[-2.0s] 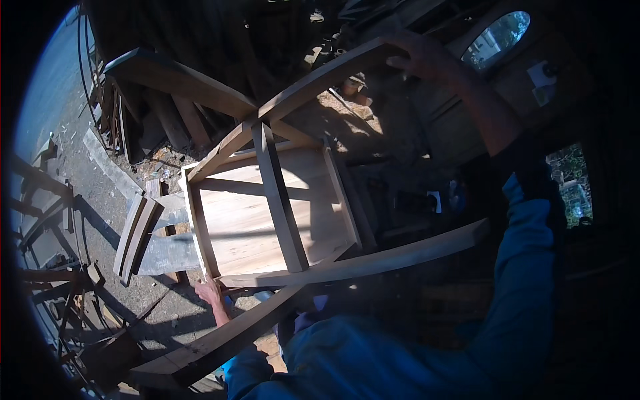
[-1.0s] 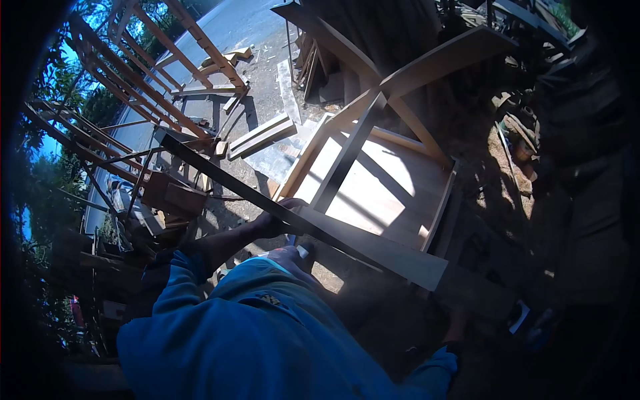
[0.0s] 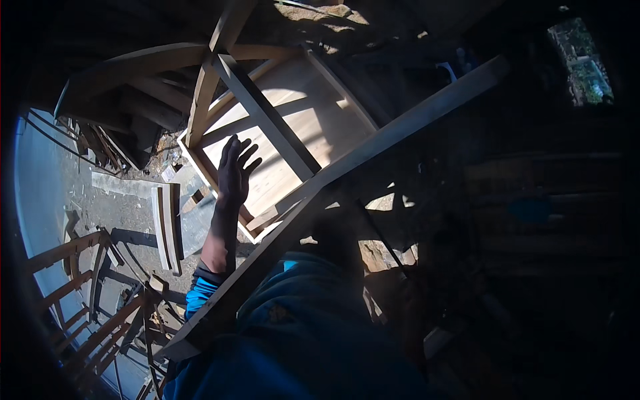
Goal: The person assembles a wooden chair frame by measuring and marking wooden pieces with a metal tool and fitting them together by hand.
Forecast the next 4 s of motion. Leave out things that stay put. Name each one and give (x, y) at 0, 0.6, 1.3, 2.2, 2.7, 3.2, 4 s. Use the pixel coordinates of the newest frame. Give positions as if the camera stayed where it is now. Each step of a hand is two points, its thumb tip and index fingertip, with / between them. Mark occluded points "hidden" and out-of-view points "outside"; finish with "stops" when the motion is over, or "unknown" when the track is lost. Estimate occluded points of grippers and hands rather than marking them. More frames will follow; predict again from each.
wooden frame with crossed legs and flat panel: (270, 120) (262, 127) (267, 129) (264, 112) (266, 115) (268, 131) (318, 142)
metal T-handle socket wrench: (386, 246) (343, 237) (347, 231) (367, 242) (362, 245) (356, 248) (369, 247)
left hand: (239, 145)/(242, 136) (274, 105)/(270, 111) (266, 95)/(261, 106) (276, 103)/(264, 113) (276, 107)/(265, 115) (262, 100)/(259, 109) (336, 162)/(331, 136)
right hand: (414, 284)/(415, 277) (365, 269)/(368, 268) (371, 270)/(377, 262) (400, 278)/(396, 282) (397, 279)/(390, 285) (380, 295)/(398, 275) (387, 276)/(399, 268)

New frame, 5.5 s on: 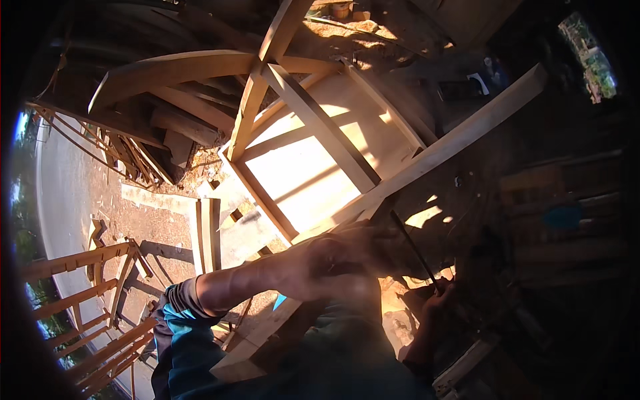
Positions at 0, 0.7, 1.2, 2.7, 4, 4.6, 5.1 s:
wooden frame with crossed legs and flat panel: (322, 128) (300, 133) (381, 162) (350, 159) (330, 130) stops
metal T-handle socket wrench: (417, 252) (423, 254) (407, 248) (409, 246) (409, 248) (407, 248) (415, 268)
left hand: (364, 291)/(377, 267) (317, 319)/(320, 318) (337, 316)/(318, 317) (324, 299)/(305, 308) (315, 248)/(318, 245) (464, 293)/(472, 281) (449, 281)/(449, 276)
right hand: (452, 285)/(441, 283) (442, 293)/(445, 288) (435, 285)/(432, 282) (453, 300)/(440, 289) (439, 287)/(441, 281) (432, 285)/(418, 281) (435, 291)/(429, 285)

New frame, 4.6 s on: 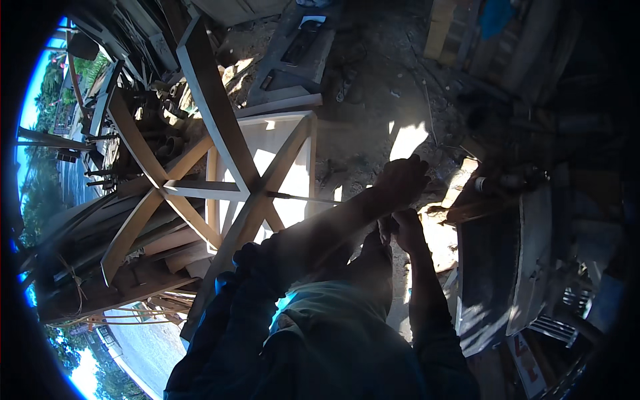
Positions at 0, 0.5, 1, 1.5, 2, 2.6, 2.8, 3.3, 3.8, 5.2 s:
wooden frame with crossed legs and flat panel: (208, 190) (208, 190) (208, 190) (208, 190) (208, 190) (208, 190) (208, 190) (208, 190) (208, 190) (229, 199)
metal T-handle socket wrench: (330, 201) (362, 208) (363, 218) (329, 203) (335, 205) (336, 208) (339, 207) (344, 232) hidden (353, 100)
left hand: (429, 185)/(427, 166) (416, 186)/(415, 181) (413, 205)/(410, 207) (381, 218)/(375, 207) (419, 257)/(423, 243) (429, 220)/(430, 218) (433, 197)/(430, 194) (422, 192)/(419, 183) (330, 215)/(324, 204) (303, 242)/(281, 244)
right hand: (396, 206)/(385, 214) (403, 208)/(391, 209) (397, 220)/(389, 218) (397, 227)/(399, 204) (391, 192)/(391, 195) (396, 208)/(392, 217) (397, 211)/(392, 223) (391, 261)/(390, 264) (426, 200)/(429, 203) (366, 94)/(365, 93)

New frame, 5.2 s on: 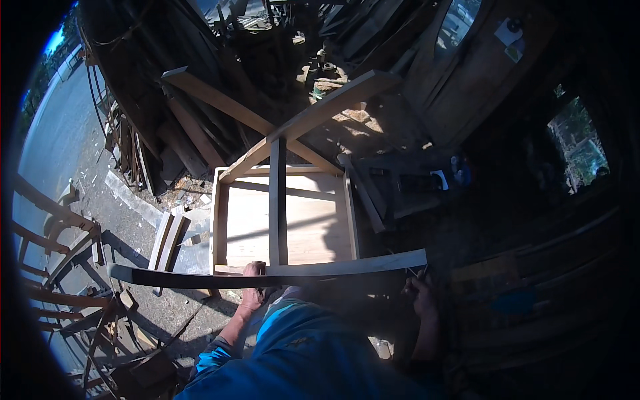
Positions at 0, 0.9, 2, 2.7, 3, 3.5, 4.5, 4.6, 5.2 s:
wooden frame with crossed legs and flat panel: (278, 202) (284, 199) (249, 225) (262, 228) (272, 227) (272, 227) (269, 227) (269, 228) (259, 232)
metal T-handle socket wrench: (408, 268) hidden hidden (409, 216) (385, 227) (379, 222) (381, 214) (379, 216) (376, 222)
left hand: (277, 285)/(263, 266) (350, 263)/(315, 264) (182, 284)/(167, 281) (312, 267)/(289, 265) (332, 239)/(320, 237) (322, 237)/(311, 235) (318, 242)/(309, 240) (319, 244)/(311, 241) (333, 237)/(329, 237)
right hand: (417, 275)/(417, 273) (378, 80)/(372, 80) (415, 248)/(414, 242) (426, 210)/(423, 211) (412, 222)/(410, 218) (400, 220)/(399, 216) (402, 215)/(402, 209) (402, 213)/(400, 209) (419, 207)/(409, 204)

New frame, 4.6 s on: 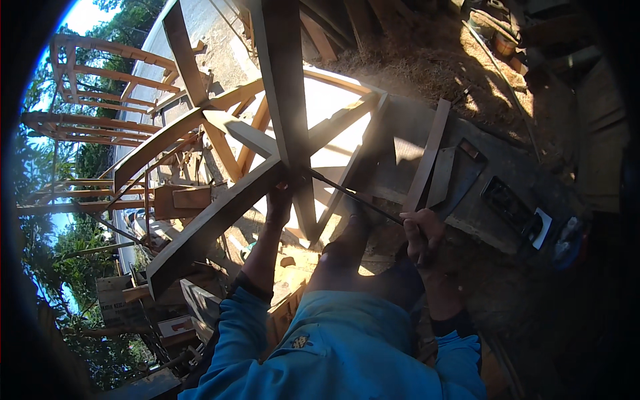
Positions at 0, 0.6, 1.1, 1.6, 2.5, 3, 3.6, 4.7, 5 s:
wooden frame with crossed legs and flat panel: (248, 137) (256, 135) (266, 134) (258, 135) (268, 134) (280, 135) (263, 128) (213, 161) (206, 165)
metal T-handle socket wrench: (362, 201) (368, 205) (386, 202) (381, 202) (402, 202) (445, 229) hidden (470, 193) hidden
left hand: (298, 180)/(295, 172) (324, 183)/(326, 180) (328, 187)/(329, 183) (326, 189)/(326, 184) (334, 195)/(334, 185) (331, 199)/(330, 189) (334, 171)/(328, 162) (218, 239)/(219, 230) (221, 236)/(221, 228)
right hand: (400, 225)/(405, 217) (430, 240)/(430, 223) (438, 225)/(428, 242) (430, 227)/(429, 232) (476, 214)/(458, 230) (480, 226)/(476, 242) (492, 215)/(482, 213) (470, 208)/(473, 202) (447, 175)/(445, 173)

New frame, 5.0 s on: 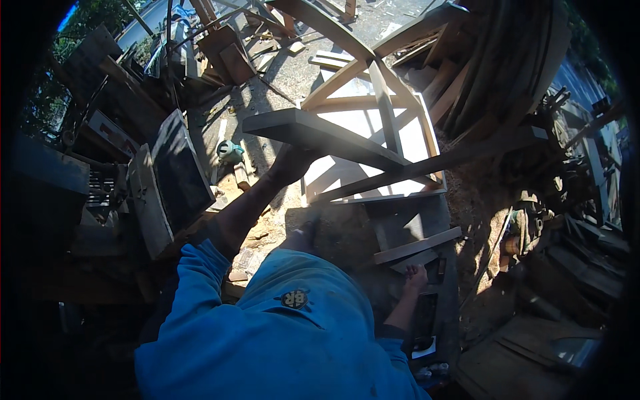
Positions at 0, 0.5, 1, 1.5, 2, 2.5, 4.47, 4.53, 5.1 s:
wooden frame with crossed legs and flat panel: (385, 110) (382, 99) (386, 96) (381, 105) (379, 94) (382, 101) (384, 93) (384, 95) (389, 97)
left hand: (325, 148)/(325, 141) (318, 153)/(313, 135) (252, 110)/(253, 101) (228, 44)/(227, 40) (261, 6)/(266, 4) (272, 10)/(277, 13) (233, 148)/(230, 114) (221, 135)/(226, 105) (216, 115)/(228, 91)
right hand: (421, 266)/(420, 263) (489, 190)/(488, 183) (507, 161)/(500, 148) (434, 200)/(435, 195) (361, 201)/(357, 190) (315, 204)/(322, 180) (479, 165)/(503, 158) (474, 170)/(496, 164) (484, 174)/(512, 158)

